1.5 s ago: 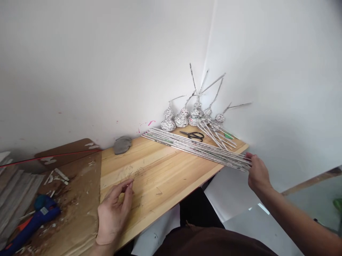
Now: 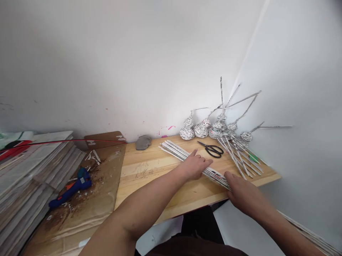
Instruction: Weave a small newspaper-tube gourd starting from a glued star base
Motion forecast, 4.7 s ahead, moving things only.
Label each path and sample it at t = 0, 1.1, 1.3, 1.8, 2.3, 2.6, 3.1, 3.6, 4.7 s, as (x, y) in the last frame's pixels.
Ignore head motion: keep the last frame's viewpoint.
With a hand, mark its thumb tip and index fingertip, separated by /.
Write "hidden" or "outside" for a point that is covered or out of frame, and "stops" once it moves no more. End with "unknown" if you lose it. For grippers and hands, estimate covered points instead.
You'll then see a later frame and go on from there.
large bundle of newspaper tubes: (213, 174) (164, 79) (160, 80) (246, 82) (208, 164) (209, 161) (207, 163) (208, 163) (210, 163)
left hand: (202, 171)/(212, 162) (176, 112)/(171, 111) (174, 113)/(169, 112) (194, 122)/(195, 120) (198, 156)/(198, 155) (200, 153)/(201, 153) (195, 161)/(184, 139) (195, 158)/(186, 144) (172, 174)/(169, 164)
right hand: (235, 189)/(227, 185) (210, 182)/(208, 185) (209, 183)/(208, 188) (207, 195)/(205, 201) (219, 179)/(217, 161) (224, 174)/(213, 159) (225, 174)/(212, 160) (219, 174)/(218, 160) (277, 224)/(281, 234)

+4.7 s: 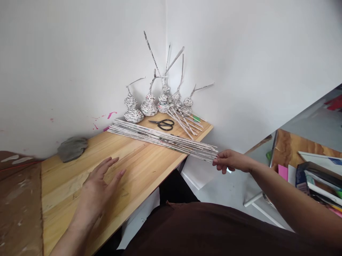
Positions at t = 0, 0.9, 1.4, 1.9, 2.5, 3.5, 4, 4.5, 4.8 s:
small bunch of newspaper tubes: hidden (168, 138) (169, 128) (166, 137) (139, 148) (123, 171) (121, 172) (132, 161) (142, 156)
left hand: (121, 170)/(117, 160) (112, 178)/(109, 169) (134, 159)/(136, 155) (143, 126)/(147, 126) (121, 136)/(125, 135) (104, 158)/(108, 154) (104, 159)/(108, 155) (118, 148)/(120, 146) (123, 143)/(125, 141)
right hand: (212, 161)/(215, 165) (218, 146)/(220, 150) (220, 132)/(222, 133) (220, 149)/(221, 154) (180, 161)/(182, 164) (178, 145)/(181, 147) (177, 143)/(180, 142) (172, 136)/(174, 137) (171, 133)/(173, 135)

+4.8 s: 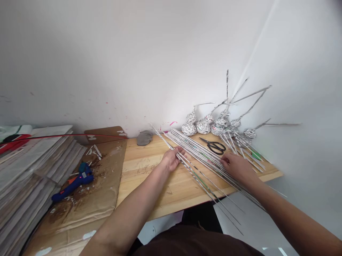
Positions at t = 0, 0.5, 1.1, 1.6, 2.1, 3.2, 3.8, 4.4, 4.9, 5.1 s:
small bunch of newspaper tubes: (188, 167) (182, 174) (172, 175) (171, 175) (171, 175) (172, 174) (166, 172) (159, 189) (163, 198) (159, 202)
single newspaper tube: (206, 166) (193, 165) hidden hidden hidden hidden hidden hidden hidden hidden
left hand: (177, 148)/(180, 148) (173, 157)/(176, 155) (165, 161)/(167, 158) (165, 161)/(167, 158) (165, 161)/(167, 158) (164, 159)/(166, 158) (152, 153)/(155, 150) (135, 157)/(139, 155) unknown
right hand: (222, 159)/(223, 161) (205, 170)/(206, 173) (203, 158)/(203, 158) (208, 155)/(208, 159) (203, 162)/(202, 150) (184, 150)/(185, 143) (170, 179)/(175, 187) (161, 190)/(161, 200) (167, 202)/(166, 212) (168, 204)/(167, 216)

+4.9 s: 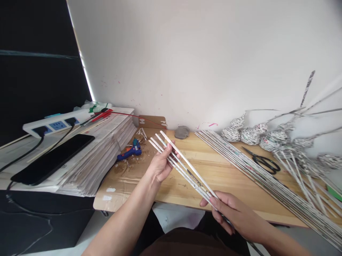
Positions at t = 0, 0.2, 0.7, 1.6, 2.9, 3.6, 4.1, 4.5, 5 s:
small bunch of newspaper tubes: (202, 191) (202, 192) (204, 198) (208, 219) (201, 179) (202, 164) stops
right hand: (209, 196)/(203, 205) (210, 198)/(203, 209) (211, 204)/(204, 216) (215, 227)/(208, 236) (204, 185)/(204, 201) (203, 161)/(205, 167) (173, 121)/(171, 127) stops

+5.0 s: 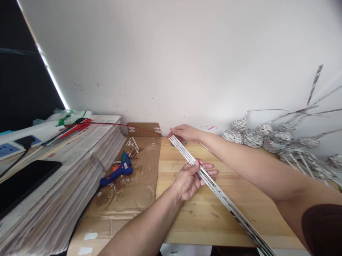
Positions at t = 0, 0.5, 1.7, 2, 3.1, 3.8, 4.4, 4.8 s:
small bunch of newspaper tubes: (211, 185) (214, 188) (197, 165) (200, 166) (225, 184) (226, 183) (227, 182) (227, 166)
left hand: (199, 161)/(203, 164) (201, 162)/(204, 165) (174, 150)/(179, 152) (173, 151)/(179, 152) (179, 152)/(182, 153) (177, 152)/(180, 152) (178, 152)/(183, 152) (175, 151)/(184, 150)
right hand: (168, 129)/(168, 138) (169, 130)/(170, 138) (229, 199)/(223, 202) (202, 189)/(196, 185) (202, 171)/(193, 160) (198, 178)/(193, 169) (202, 173)/(198, 168) (212, 159)/(208, 157)

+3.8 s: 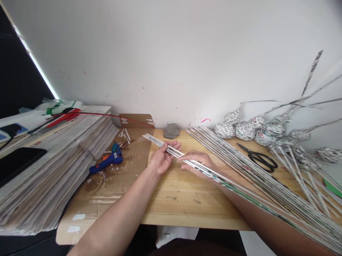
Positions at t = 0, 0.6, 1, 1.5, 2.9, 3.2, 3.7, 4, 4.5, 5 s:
small bunch of newspaper tubes: (209, 173) (211, 171) (212, 157) (212, 160) (192, 170) (191, 169) (193, 170) (193, 168) (194, 168) (209, 163)
left hand: (167, 143)/(169, 143) (167, 143)/(172, 142) (164, 142)/(173, 141) (163, 139)/(168, 144) (168, 126)/(174, 127) (162, 125)/(169, 127) (162, 125)/(168, 130) (160, 125)/(166, 132) (165, 128)/(173, 134) (163, 133)/(168, 138)
right hand: (183, 167)/(179, 159) (187, 162)/(182, 158) (197, 149)/(193, 148) (193, 154)/(191, 152) (179, 175)/(185, 175) (179, 173)/(185, 172) (178, 170)/(186, 172) (178, 169)/(181, 166) (179, 167)/(186, 171) (198, 153)/(189, 159)

